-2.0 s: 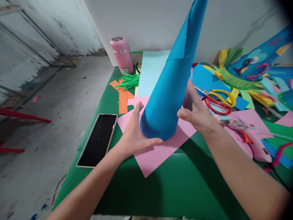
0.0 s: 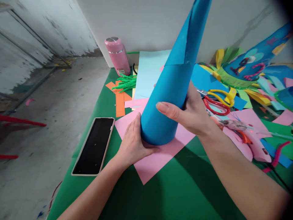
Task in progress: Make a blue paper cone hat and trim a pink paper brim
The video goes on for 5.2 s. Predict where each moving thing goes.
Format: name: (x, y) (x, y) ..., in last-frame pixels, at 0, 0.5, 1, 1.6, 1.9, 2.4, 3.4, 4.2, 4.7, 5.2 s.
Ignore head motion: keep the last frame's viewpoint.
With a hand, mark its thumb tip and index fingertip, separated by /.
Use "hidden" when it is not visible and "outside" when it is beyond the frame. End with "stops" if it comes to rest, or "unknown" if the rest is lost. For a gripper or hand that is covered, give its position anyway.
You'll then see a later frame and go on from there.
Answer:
blue paper cone: (170, 87) (170, 87) (164, 102) (159, 108) (161, 106) (163, 104) (172, 105) (171, 102) stops
large pink paper sheet: (158, 138) (158, 138) (163, 139) (163, 139) (163, 136) (168, 137) stops
pink hot glue gun: (247, 133) (247, 133) (247, 133) (247, 133) (247, 133) (247, 133) (247, 133) (247, 133) (253, 132) (238, 142)
right hand: (157, 105)/(161, 70) (156, 105)/(162, 74) (156, 117)/(171, 69) (189, 108)/(177, 87) (184, 113)/(171, 95) (183, 115)/(172, 96) (284, 152)/(292, 140) (265, 150)/(269, 143) (258, 146)/(257, 142) unknown

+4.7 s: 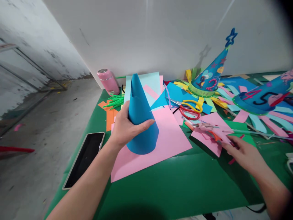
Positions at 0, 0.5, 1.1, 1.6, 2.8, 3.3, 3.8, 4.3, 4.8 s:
blue paper cone: (141, 116) (140, 115) (140, 112) (139, 109) stops
pink hot glue gun: (217, 131) (202, 141) (178, 157) (171, 164) (167, 169) (166, 169) (167, 168) (170, 168) (168, 168)
left hand: (153, 121)/(140, 110) (152, 121)/(141, 108) (153, 122)/(141, 110) (153, 119)/(140, 108) (152, 114)/(141, 104) (153, 115)/(142, 105) stops

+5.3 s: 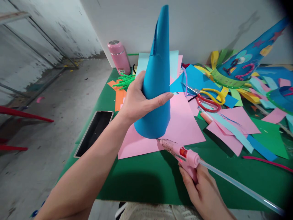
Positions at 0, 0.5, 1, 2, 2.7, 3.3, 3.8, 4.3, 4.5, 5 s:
blue paper cone: (156, 83) (156, 83) (157, 84) (157, 84) (157, 85) (157, 87) (158, 88) (157, 87) (158, 88) (157, 90)
pink hot glue gun: (184, 156) (188, 154) (191, 152) (192, 149) (193, 146) (193, 143) (194, 142) (194, 141) (196, 139) (258, 123)
left hand: (173, 96)/(157, 85) (172, 97)/(158, 84) (173, 96)/(158, 84) (173, 97)/(159, 82) (173, 98)/(160, 82) (174, 99)/(160, 84) (173, 99)/(160, 83) (173, 99)/(161, 84) (172, 100)/(160, 84) (172, 102)/(159, 86)
right hand: (184, 172)/(183, 159) (186, 169)/(187, 156) (188, 169)/(190, 156) (190, 164)/(190, 152) (191, 160)/(190, 149) (191, 158)/(191, 147) (191, 156)/(192, 145) (192, 154)/(193, 145) (195, 151)/(194, 149) (245, 136)/(258, 142)

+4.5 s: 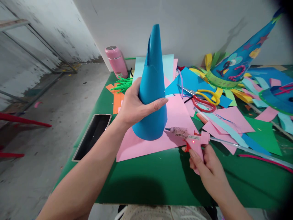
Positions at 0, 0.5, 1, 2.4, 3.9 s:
blue paper cone: (152, 91) (152, 93) (152, 92) (155, 95) (151, 98)
large pink paper sheet: (156, 126) (156, 126) (156, 126) (148, 125) (152, 128)
pink hot glue gun: (191, 139) (249, 122) (232, 124) stops
left hand: (167, 102)/(155, 87) (166, 104)/(154, 89) (167, 105)/(151, 93) (161, 121)/(150, 94) (158, 117)/(152, 94)
right hand: (192, 151)/(191, 149) (239, 135)/(251, 141) unknown

